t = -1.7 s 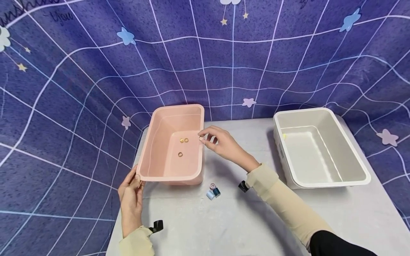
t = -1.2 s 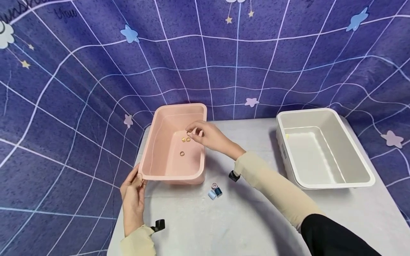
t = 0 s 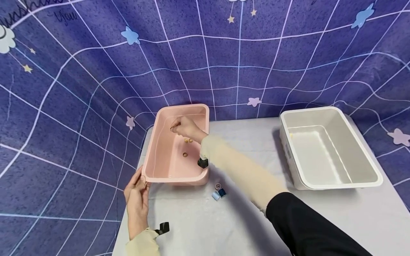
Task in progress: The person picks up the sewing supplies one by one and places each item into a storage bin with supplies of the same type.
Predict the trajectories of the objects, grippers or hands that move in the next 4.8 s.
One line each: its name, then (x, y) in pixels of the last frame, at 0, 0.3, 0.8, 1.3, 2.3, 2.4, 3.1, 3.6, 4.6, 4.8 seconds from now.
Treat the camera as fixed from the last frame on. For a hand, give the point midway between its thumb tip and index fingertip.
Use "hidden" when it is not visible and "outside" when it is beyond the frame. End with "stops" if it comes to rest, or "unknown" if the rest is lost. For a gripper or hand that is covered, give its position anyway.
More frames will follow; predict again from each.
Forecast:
gold thimble ring: (173, 129) (174, 135) (177, 143) (179, 151) stops
right hand: (167, 129) (174, 134) (177, 140) (175, 140) (158, 142) (158, 143) (166, 151) (178, 159) (220, 156) (234, 154)

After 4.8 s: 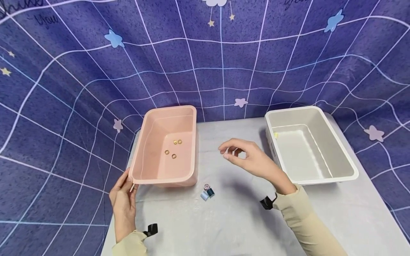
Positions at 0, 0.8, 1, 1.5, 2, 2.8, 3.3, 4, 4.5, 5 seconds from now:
left hand: (127, 173) (127, 175) (127, 174) (126, 174) (125, 175) (138, 184) (149, 188) (179, 192) (197, 195) (203, 194)
right hand: (217, 153) (270, 150) (283, 148) (318, 148) (346, 151) (349, 161) (349, 165) (346, 170) stops

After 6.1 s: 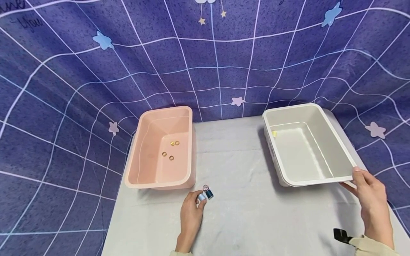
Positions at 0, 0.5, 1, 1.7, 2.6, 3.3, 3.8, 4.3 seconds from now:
light blue thread spool: (202, 197) (199, 196) (214, 188) (235, 177) (262, 158) (279, 144) (283, 139) (294, 134)
left hand: (199, 197) (198, 196) (213, 189) (236, 177) (263, 158) (281, 144) (284, 139) (291, 135)

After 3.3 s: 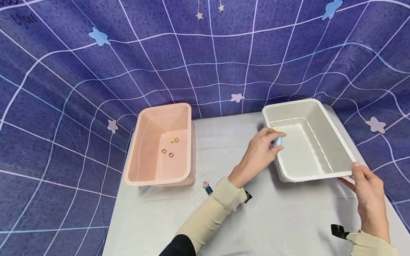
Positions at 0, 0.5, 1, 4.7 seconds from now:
light blue thread spool: (278, 141) (282, 136) (294, 131) hidden
left hand: (280, 141) (283, 136) (291, 132) (304, 124)

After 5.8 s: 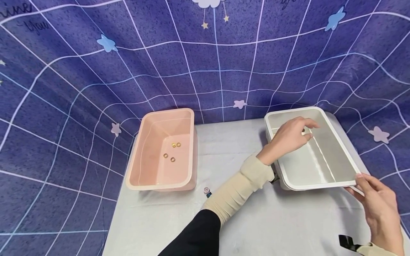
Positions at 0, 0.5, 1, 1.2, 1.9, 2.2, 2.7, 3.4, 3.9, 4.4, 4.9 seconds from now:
left hand: (311, 130) (298, 140) (287, 158) (279, 163) (249, 171) (235, 174) (224, 183) (219, 191) (215, 192) (209, 192) (209, 192)

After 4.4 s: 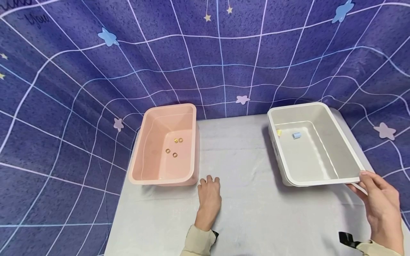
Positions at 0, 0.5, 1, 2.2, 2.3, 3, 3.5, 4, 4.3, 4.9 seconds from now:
red thread spool: hidden hidden hidden (226, 172) (228, 172) (242, 167) (254, 161) (265, 153) (270, 146) (283, 134)
dark teal thread spool: hidden hidden (217, 187) (225, 186) (225, 186) hidden hidden hidden hidden hidden
left hand: (211, 188) (210, 188) (217, 186) (225, 172) (227, 172) (242, 168) (253, 163) (264, 155) (269, 147) (281, 134)

